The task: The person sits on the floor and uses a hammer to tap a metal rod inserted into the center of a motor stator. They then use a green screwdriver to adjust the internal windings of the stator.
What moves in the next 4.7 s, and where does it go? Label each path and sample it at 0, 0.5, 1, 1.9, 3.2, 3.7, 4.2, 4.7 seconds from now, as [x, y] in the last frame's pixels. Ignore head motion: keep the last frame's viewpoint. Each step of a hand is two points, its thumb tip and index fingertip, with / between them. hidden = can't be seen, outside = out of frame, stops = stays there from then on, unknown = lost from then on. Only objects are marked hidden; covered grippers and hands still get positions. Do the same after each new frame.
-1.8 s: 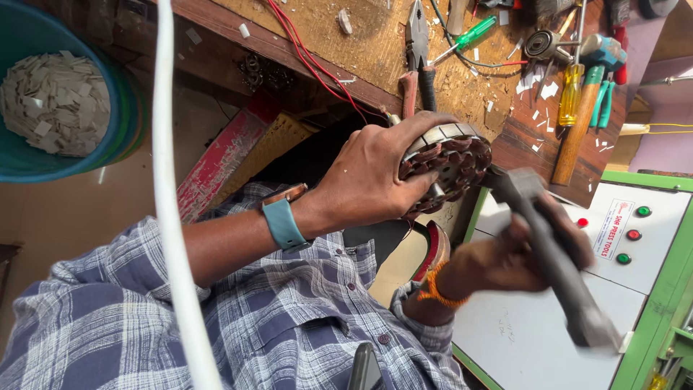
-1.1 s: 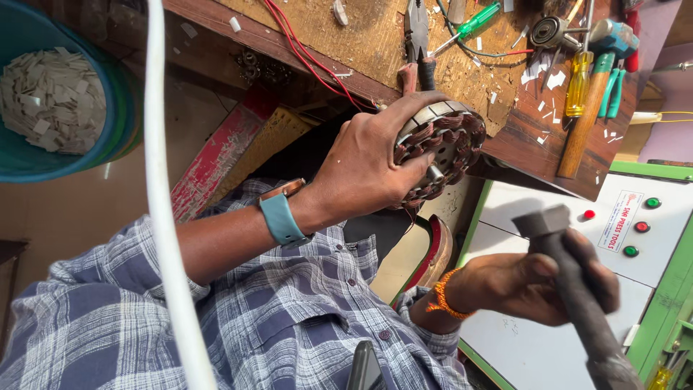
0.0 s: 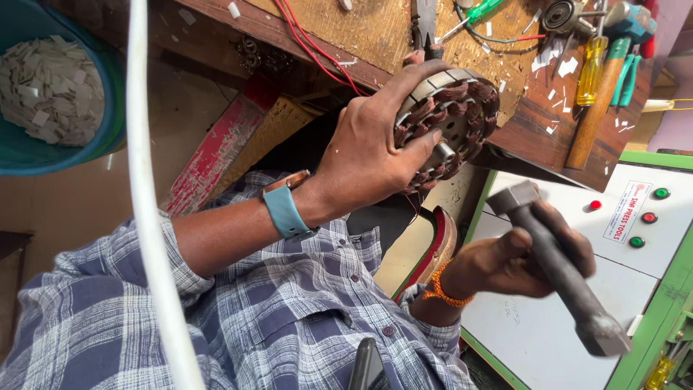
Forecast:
motor stator with copper windings: [447, 126] [453, 114] [463, 121] [466, 121] [461, 109] [445, 97] [468, 114] [427, 86]
large steel bolt with nut: [559, 269] [510, 219] [549, 282] [507, 241] [545, 73] [535, 63] stops
left hand: [436, 138]/[445, 59] [442, 135]/[449, 61] [449, 134]/[451, 64] [461, 133]/[466, 60] [447, 113]/[435, 46] [431, 78]/[428, 40] [417, 84]/[448, 11] [429, 129]/[404, 57]
right hand: [519, 211]/[560, 211] [477, 204]/[512, 201] [506, 223]/[543, 224] [476, 218]/[510, 221] [547, 96]/[549, 79] [548, 156]/[507, 102] [481, 132]/[460, 108] [440, 141]/[433, 106]

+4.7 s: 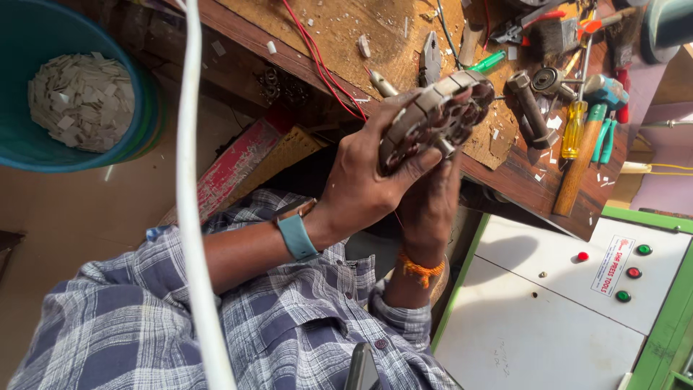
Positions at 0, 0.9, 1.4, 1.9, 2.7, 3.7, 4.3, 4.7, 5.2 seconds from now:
motor stator with copper windings: [436, 121] [423, 162] [427, 166] [436, 171] [444, 185] [461, 193] [451, 182] [457, 173] [450, 169]
large steel bolt with nut: [528, 109] [619, 185] [557, 257] [530, 209] [545, 225] [560, 259] [588, 309] [574, 293] [549, 246]
left hand: [439, 158]/[421, 97] [422, 162]/[424, 109] [430, 168]/[429, 126] [438, 181]/[442, 137] [438, 192]/[465, 149] [446, 202]/[486, 152] [428, 195]/[469, 143] [434, 190]/[473, 131] [440, 186]/[468, 126]
right hand: [444, 171]/[439, 139] [629, 190]/[625, 164] [510, 225]/[562, 199] [479, 178]/[510, 166] [522, 224]/[576, 233] [525, 232]/[580, 244] [547, 247]/[588, 264] [535, 238]/[578, 250] [509, 220]/[551, 229]

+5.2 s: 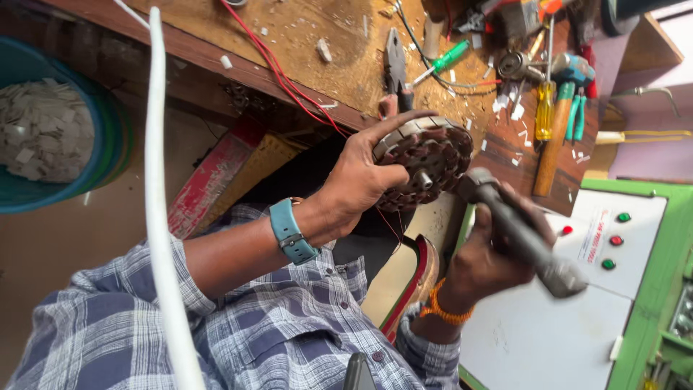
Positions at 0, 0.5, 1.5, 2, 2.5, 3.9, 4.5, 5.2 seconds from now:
motor stator with copper windings: [422, 163] [423, 130] [422, 138] [400, 137] [401, 162] [376, 61] [375, 72] [371, 69]
large steel bolt with nut: [522, 232] [504, 216] [553, 162] [481, 70] [478, 75] stops
green screwdriver: [444, 62] [444, 62] [444, 62] [444, 62] [444, 62] [444, 62] [450, 61] [493, 143]
left hand: [413, 180]/[436, 118] [410, 163]/[432, 85] [388, 152]/[401, 54] [340, 72]/[398, 74] [333, 68]/[419, 100] [367, 69]/outside [364, 97]/[394, 42] [367, 94]/[392, 47]
right hand: [485, 208]/[526, 213] [479, 194]/[518, 200] [517, 165]/[545, 145] [488, 88]/[496, 68] [425, 185]/[432, 158] [374, 65]/[392, 27] [444, 53]/[476, 33] [495, 150]/[491, 124]

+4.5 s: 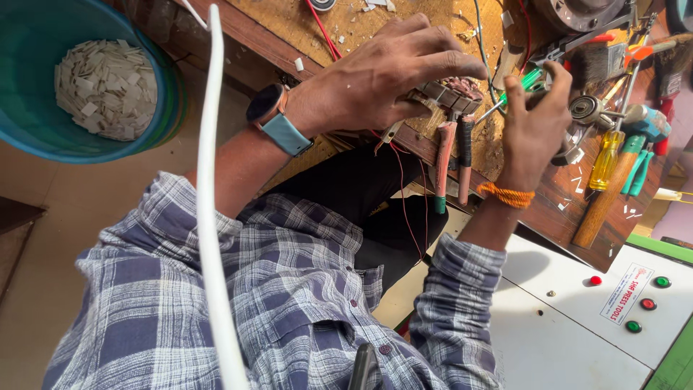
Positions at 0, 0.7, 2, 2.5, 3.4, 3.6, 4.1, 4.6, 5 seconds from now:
motor stator with copper windings: [447, 95] [445, 93] [452, 94] [449, 88] [472, 80] [465, 84] [472, 99] [466, 95] [466, 86]
green screwdriver: [515, 93] [553, 186] [495, 139] [474, 119] [523, 135] [538, 194] [527, 199] [522, 179] [524, 168]
left hand: [428, 117]/[475, 72] [434, 115]/[473, 77] [440, 119]/[480, 47] [443, 115]/[459, 53] [461, 121]/[469, 74] [452, 119]/[469, 68] [459, 120]/[481, 89] [455, 121]/[497, 91] [459, 128]/[489, 100]
right hand: [508, 83]/[545, 68] [551, 192]/[550, 164] [461, 115]/[494, 98] [448, 107]/[473, 85] [496, 131]/[518, 104] [549, 189]/[535, 168] [510, 189]/[525, 179] [510, 171]/[516, 167] [523, 165]/[520, 147]

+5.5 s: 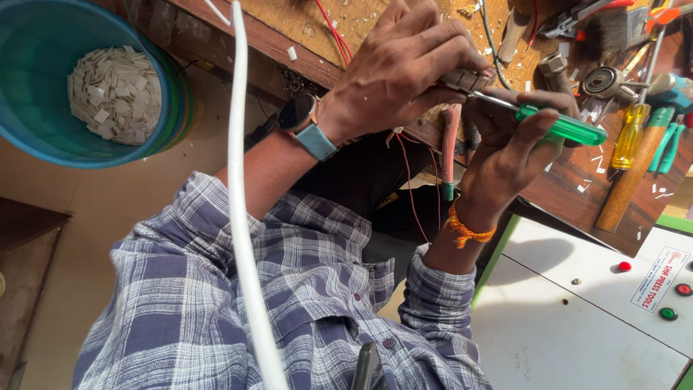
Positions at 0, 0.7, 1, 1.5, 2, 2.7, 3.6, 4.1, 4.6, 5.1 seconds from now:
motor stator with copper windings: [459, 78] [461, 82] [464, 84] [463, 81] [462, 81] [454, 88] [449, 98] [449, 106] [473, 83] [457, 68]
green screwdriver: [544, 119] [517, 163] [493, 175] [496, 175] [605, 232] [555, 214] [505, 183] [486, 198] [541, 166] [526, 138]
left hand: [456, 103]/[470, 66] [462, 119]/[482, 75] [463, 113]/[485, 74] [462, 110]/[483, 69] [461, 65]/[460, 52] [451, 113]/[461, 74] [441, 121]/[453, 85] [436, 132]/[464, 105] [466, 93]/[487, 64] [454, 78]/[477, 48]
right hand: [553, 119]/[523, 107] [515, 150]/[507, 138] [504, 151]/[495, 140] [494, 146]/[491, 139] [631, 236]/[606, 206] [576, 218]/[546, 187] [499, 171]/[495, 149] [473, 180]/[478, 159] [536, 161]/[523, 124] [524, 133]/[510, 97]

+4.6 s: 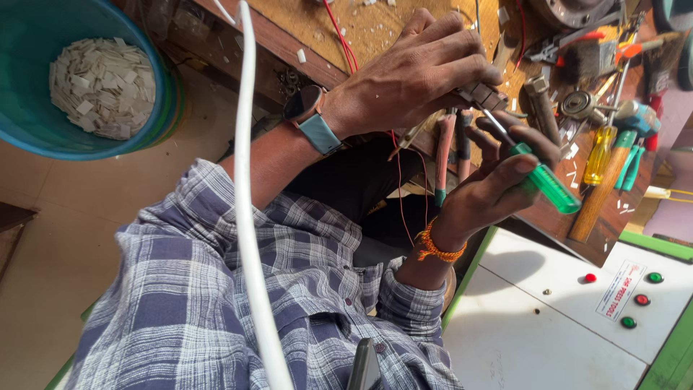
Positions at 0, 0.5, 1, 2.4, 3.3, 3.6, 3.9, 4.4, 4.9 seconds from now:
motor stator with copper windings: [476, 94] [462, 80] [466, 81] [464, 80] [458, 69] [456, 74] [459, 71] [453, 71] [465, 75]
green screwdriver: [535, 169] [523, 144] [515, 149] [503, 158] [515, 150] [509, 151] [508, 153] [533, 161] [542, 165]
left hand: [468, 103]/[490, 78] [459, 89]/[482, 63] [460, 101]/[490, 71] [453, 96]/[476, 68] [450, 97]/[460, 42] [443, 88]/[489, 44] [453, 93]/[479, 58] [440, 90]/[469, 49] [462, 90]/[486, 59]
right hand: [532, 163]/[518, 132] [523, 138]/[508, 108] [514, 148]/[502, 117] [489, 134]/[491, 121] [508, 140]/[511, 119] [494, 136]/[498, 118] [485, 126]/[487, 118] [532, 151]/[526, 130] [531, 149]/[536, 134]

